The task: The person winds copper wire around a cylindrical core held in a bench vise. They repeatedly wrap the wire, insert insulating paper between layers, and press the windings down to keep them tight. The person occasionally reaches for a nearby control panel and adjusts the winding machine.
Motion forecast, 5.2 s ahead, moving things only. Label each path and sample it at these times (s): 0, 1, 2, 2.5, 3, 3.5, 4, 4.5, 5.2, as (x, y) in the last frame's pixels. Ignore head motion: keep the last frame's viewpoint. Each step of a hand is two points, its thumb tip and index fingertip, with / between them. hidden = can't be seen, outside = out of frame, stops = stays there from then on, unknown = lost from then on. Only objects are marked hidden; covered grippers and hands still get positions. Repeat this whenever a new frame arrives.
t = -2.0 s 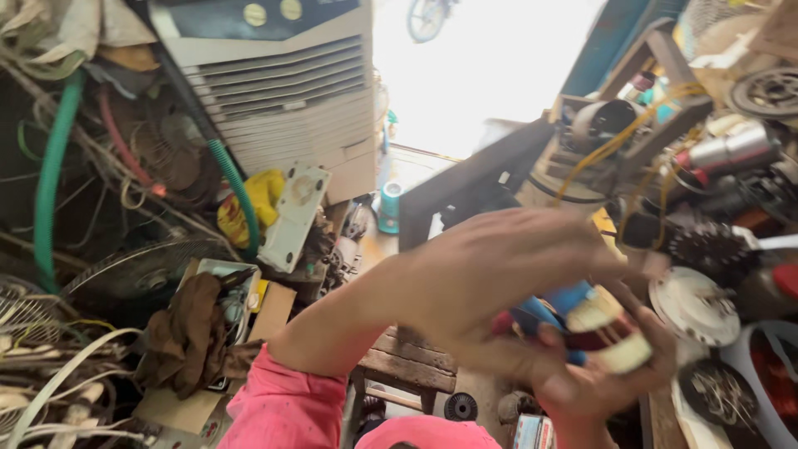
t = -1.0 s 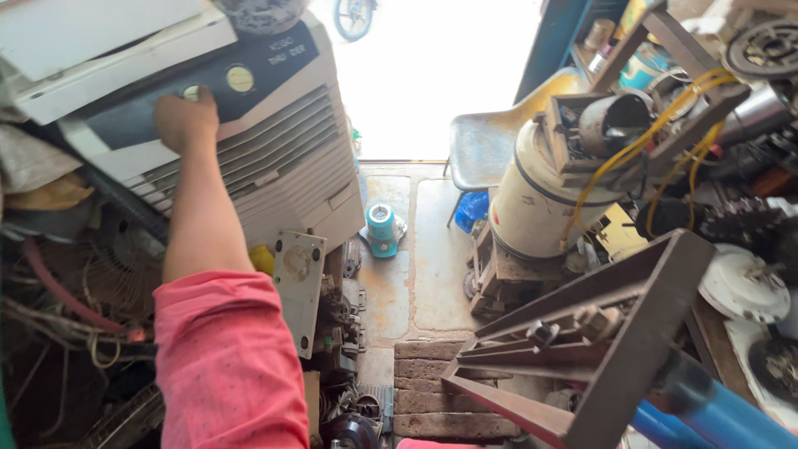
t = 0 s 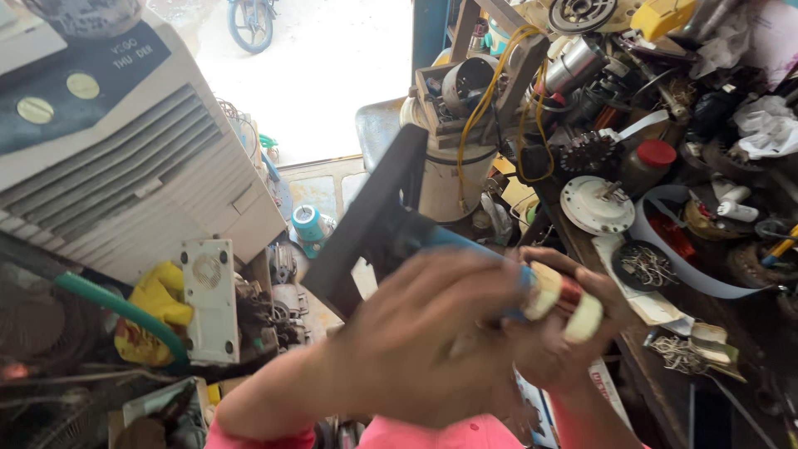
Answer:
copper wire coil: (567, 299) (531, 258) (557, 233) (530, 226) (542, 229) (559, 239) (580, 248) (582, 244) (558, 244)
left hand: (503, 353)/(528, 328) (559, 298)/(605, 247) (513, 252)/(535, 207) (518, 250)/(530, 188) (532, 251)/(553, 198) (541, 257)/(573, 206) (558, 261)/(595, 214) (553, 260)/(594, 215) (547, 261)/(578, 210)
right hand: (516, 338)/(595, 283) (488, 288)/(478, 292) (499, 274)/(510, 245) (480, 278)/(478, 265) (479, 315)/(483, 324) (491, 351)/(497, 355) (520, 370)/(527, 324) (541, 327)/(553, 335) (517, 278)/(522, 239)

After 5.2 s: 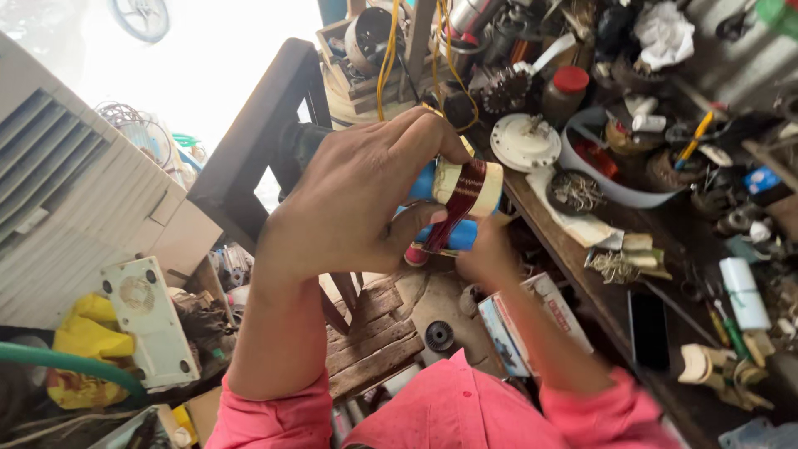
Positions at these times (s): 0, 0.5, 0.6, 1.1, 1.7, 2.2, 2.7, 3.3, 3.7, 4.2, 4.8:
copper wire coil: (464, 191) (462, 186) (462, 179) (458, 180) (465, 204) (460, 209) (466, 205) (489, 177) (493, 183) (479, 173) (471, 185)
left hand: (437, 214)/(451, 152) (446, 217)/(445, 150) (454, 211)/(442, 140) (442, 213)/(428, 146) (425, 225)/(440, 167) (436, 233)/(447, 174) (433, 230)/(457, 167) (443, 198)/(457, 145) (449, 210)/(469, 146) (437, 198)/(453, 138) (429, 204)/(441, 153)
right hand: (443, 233)/(442, 191) (428, 233)/(444, 200) (414, 312)/(428, 319) (466, 328)/(475, 315) (509, 146)/(508, 160) (468, 171)/(471, 139) (437, 205)/(455, 181) (419, 299)/(412, 301) (427, 230)/(434, 213) (418, 251)/(417, 252) (451, 312)/(474, 311)

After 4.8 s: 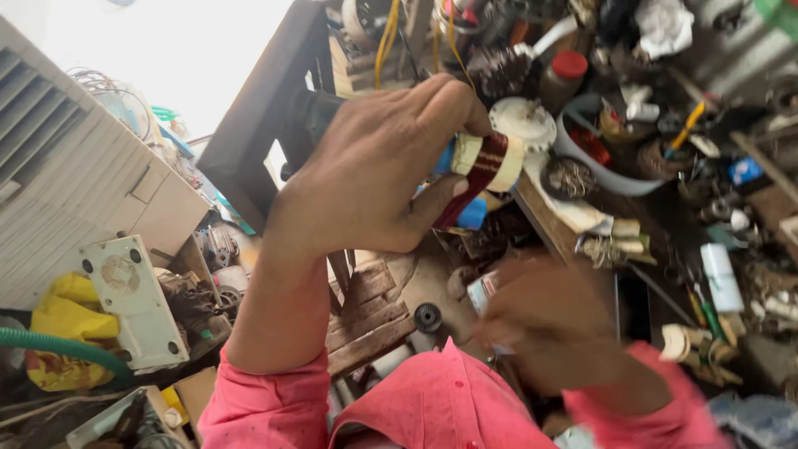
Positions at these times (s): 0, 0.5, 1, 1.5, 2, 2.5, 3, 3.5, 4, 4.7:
copper wire coil: (486, 163) (473, 173) (431, 97) (419, 82) (407, 88) (409, 93) (413, 90) (420, 33) (440, 73) (418, 53)
left hand: (446, 181)/(465, 127) (434, 190)/(455, 135) (468, 89)/(465, 22) (435, 64)/(432, 7) (435, 52)/(401, 25) (430, 49)/(406, 26) (434, 59)/(411, 39) (436, 55)/(425, 4) (417, 112)/(446, 5) (411, 97)/outside
right hand: (457, 291)/(479, 292) (481, 287)/(483, 292) (433, 171)/(475, 149) (404, 99)/(434, 89) (391, 133)/(416, 130) (390, 130)/(431, 132) (403, 130)/(429, 117) (377, 119)/(392, 112) (502, 87)/(505, 88) (360, 135)/(432, 88)

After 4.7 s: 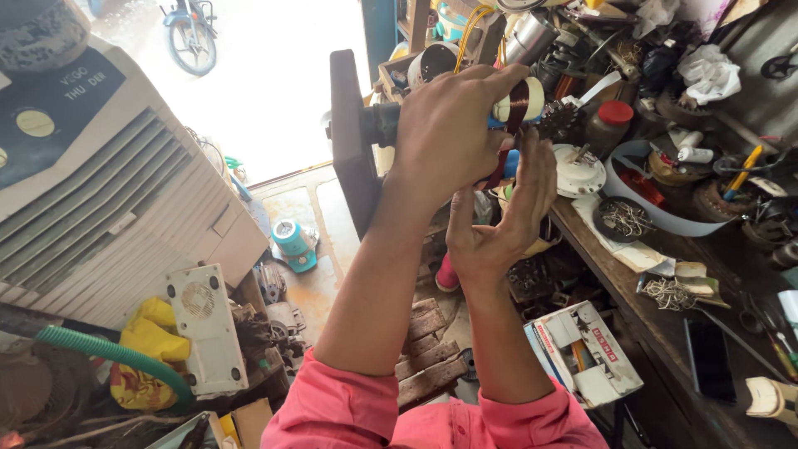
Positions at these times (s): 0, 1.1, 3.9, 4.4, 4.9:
yellow curved insulating pad: hidden hidden outside outside (761, 287)
right hand: (460, 175)/(531, 135) (493, 153)/(581, 108) outside outside (781, 296)/(795, 271)

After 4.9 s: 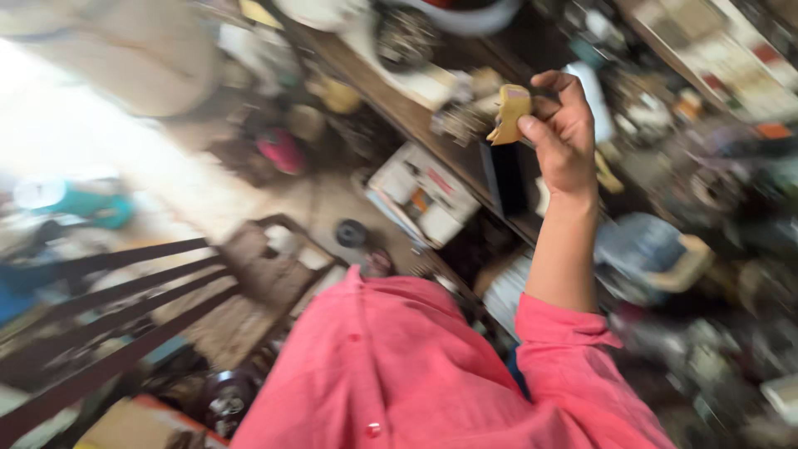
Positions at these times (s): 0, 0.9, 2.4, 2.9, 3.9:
yellow curved insulating pad: (511, 115) hidden outside outside outside

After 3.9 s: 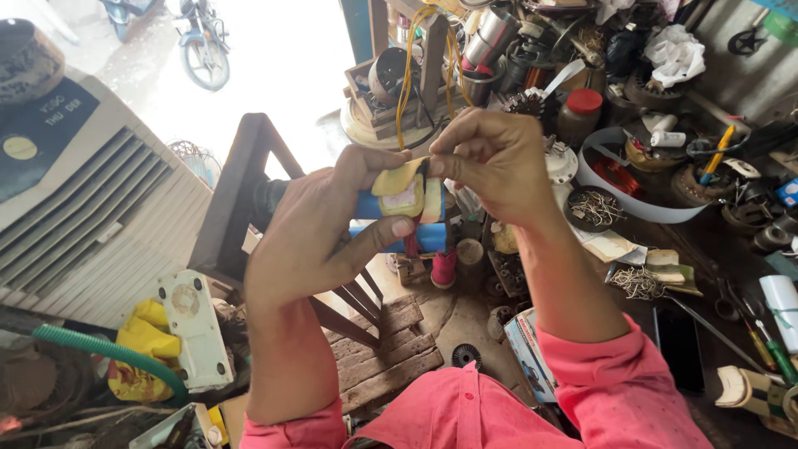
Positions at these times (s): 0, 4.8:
left hand: (415, 225)/(398, 157) (476, 225)/(478, 201)
right hand: (435, 166)/(441, 150) (646, 298)/(640, 276)

